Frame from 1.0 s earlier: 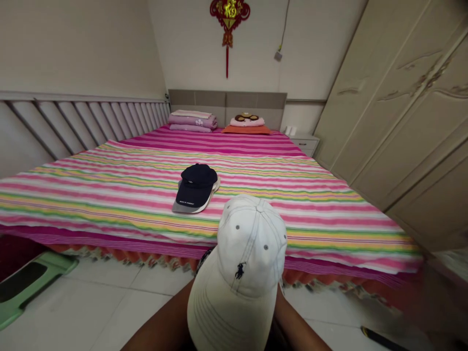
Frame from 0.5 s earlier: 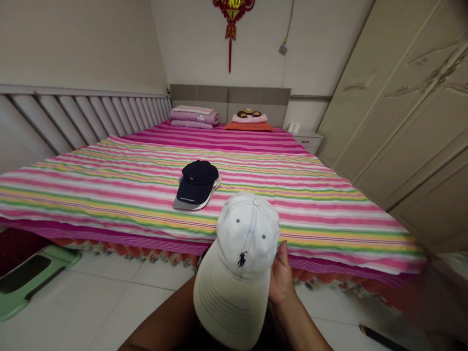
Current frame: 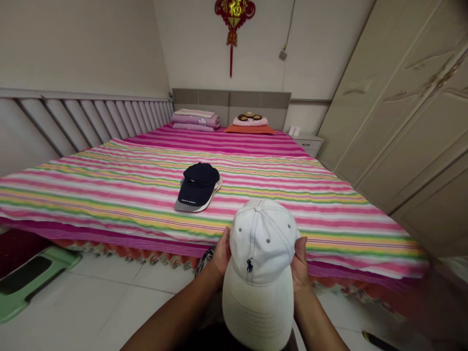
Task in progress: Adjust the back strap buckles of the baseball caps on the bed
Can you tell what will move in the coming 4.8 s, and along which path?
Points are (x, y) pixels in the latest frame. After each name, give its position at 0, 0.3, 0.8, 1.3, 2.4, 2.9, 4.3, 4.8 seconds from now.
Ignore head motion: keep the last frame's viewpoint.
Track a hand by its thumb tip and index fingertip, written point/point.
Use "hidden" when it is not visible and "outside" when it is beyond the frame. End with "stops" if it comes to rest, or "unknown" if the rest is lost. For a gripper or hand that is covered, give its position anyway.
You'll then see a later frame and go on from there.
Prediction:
white baseball cap with polo logo: (260, 267) (263, 264) (268, 257) (273, 258) (270, 257) (277, 224) (310, 186) (307, 195)
left hand: (232, 227)/(254, 232) (237, 224)/(258, 230) (235, 222)/(254, 222) (235, 213)/(256, 213) (246, 235)/(257, 232) (251, 216)/(261, 213) (239, 250)/(245, 252) (231, 243)/(237, 244)
right hand: (299, 232)/(269, 228) (310, 233)/(280, 227) unknown

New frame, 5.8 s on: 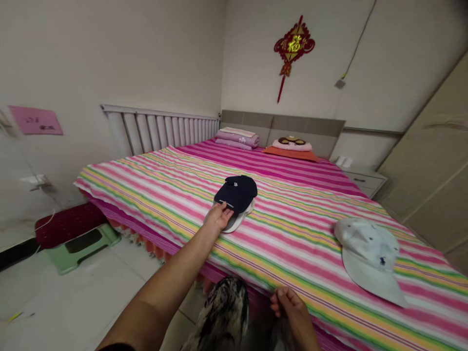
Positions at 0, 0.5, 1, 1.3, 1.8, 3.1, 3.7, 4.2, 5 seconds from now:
navy baseball cap: (236, 193) (286, 256) (289, 305) (285, 323) outside outside outside outside outside
left hand: (227, 203)/(224, 200) (255, 289)/(256, 275) (245, 259)/(260, 259) (249, 262)/(264, 269) (260, 284)/(268, 278) (271, 299)/(270, 299) (275, 305)/(275, 305) (281, 311)/(278, 309) (281, 311)/(279, 310)
right hand: (277, 289)/(275, 294) (326, 262)/(308, 245) (334, 312)/(315, 289) (354, 321)/(324, 309) (353, 340)/(335, 326) (297, 313)/(303, 328) (289, 313)/(293, 332) (291, 316)/(293, 332) (292, 319)/(291, 332)

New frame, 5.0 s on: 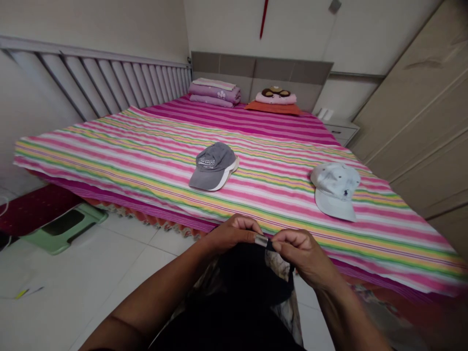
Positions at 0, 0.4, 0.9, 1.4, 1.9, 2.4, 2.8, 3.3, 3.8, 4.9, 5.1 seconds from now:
left hand: (263, 238)/(261, 238) (262, 235)/(260, 230) (261, 244)/(260, 233) (263, 240)/(261, 232) (261, 238)/(260, 229) (261, 241)/(260, 231) (259, 243)/(261, 232) (259, 241)/(260, 232) (263, 247)/(261, 238) (257, 237)/(256, 242) (256, 236)/(253, 241)
right hand: (272, 241)/(271, 251) (271, 236)/(271, 245) (271, 236)/(271, 244) (270, 236)/(271, 243) (270, 236)/(267, 239) (268, 235)/(267, 240) (263, 235)/(268, 241) (262, 237)/(265, 241) (264, 242)/(272, 238) (259, 247)/(257, 239) (262, 249)/(259, 242)

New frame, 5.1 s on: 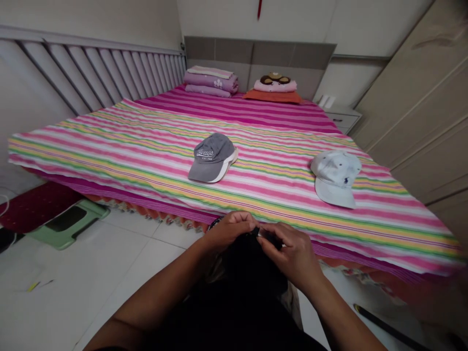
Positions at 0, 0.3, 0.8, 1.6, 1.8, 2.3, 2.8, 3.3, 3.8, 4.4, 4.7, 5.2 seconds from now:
navy baseball cap: (254, 270) (253, 267) (250, 261) (262, 272) (260, 273) (260, 274) (262, 272) (262, 273) (262, 272) (260, 272) (262, 273) (262, 263)
left hand: (256, 224)/(253, 230) (257, 222)/(256, 231) (247, 214)/(243, 218) (258, 223)/(254, 227) (259, 228)/(258, 231) (256, 230)/(251, 231) (260, 230)/(255, 231) (259, 230)/(255, 231) (256, 229)/(251, 228) (258, 229)/(254, 229) (258, 231)/(253, 230) (231, 214)/(242, 217)
right hand: (262, 237)/(259, 230) (264, 238)/(259, 233) (277, 244)/(268, 250) (265, 241)/(265, 220) (261, 236)/(256, 226) (263, 236)/(263, 234) (266, 216)/(272, 231) (262, 230)/(267, 229) (263, 216)/(265, 232) (258, 231)/(272, 236) (255, 230)/(270, 234) (286, 230)/(287, 238)

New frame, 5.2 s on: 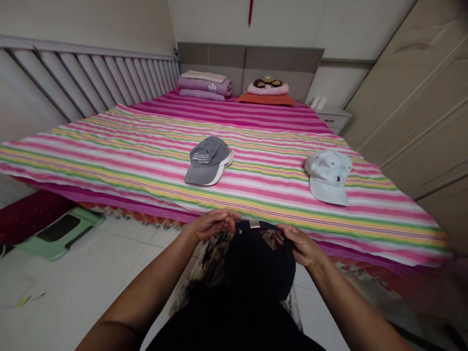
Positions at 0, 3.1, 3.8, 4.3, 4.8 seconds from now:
navy baseball cap: (260, 263) hidden (270, 222) (284, 191) (291, 163)

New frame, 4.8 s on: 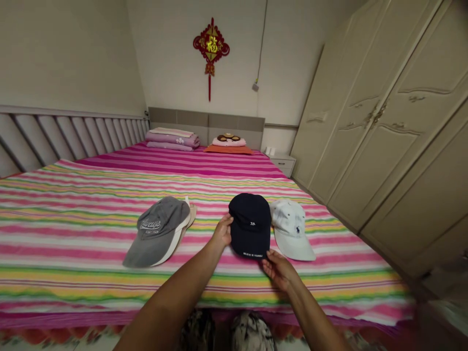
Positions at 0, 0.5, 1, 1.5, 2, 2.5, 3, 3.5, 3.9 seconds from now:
gray baseball cap with Always lettering: (157, 230) (157, 230) (157, 230) (156, 230) (140, 232) (137, 233) (126, 217) (198, 272) (213, 331)
left hand: (238, 219)/(236, 213) (246, 236)/(242, 223) (195, 268)/(193, 261) (148, 254)/(145, 251) (137, 257)/(133, 253) (124, 261)/(117, 272) (120, 238)/(112, 236) (182, 331)/(189, 300) (166, 304)/(189, 294)
right hand: (264, 252)/(269, 252) (270, 247)/(268, 248) (263, 255)/(261, 255) (262, 261)/(263, 256) (252, 279)/(256, 277) (249, 288)/(251, 285) (240, 298)/(243, 294) (241, 262)/(224, 264) (231, 286)/(224, 282)

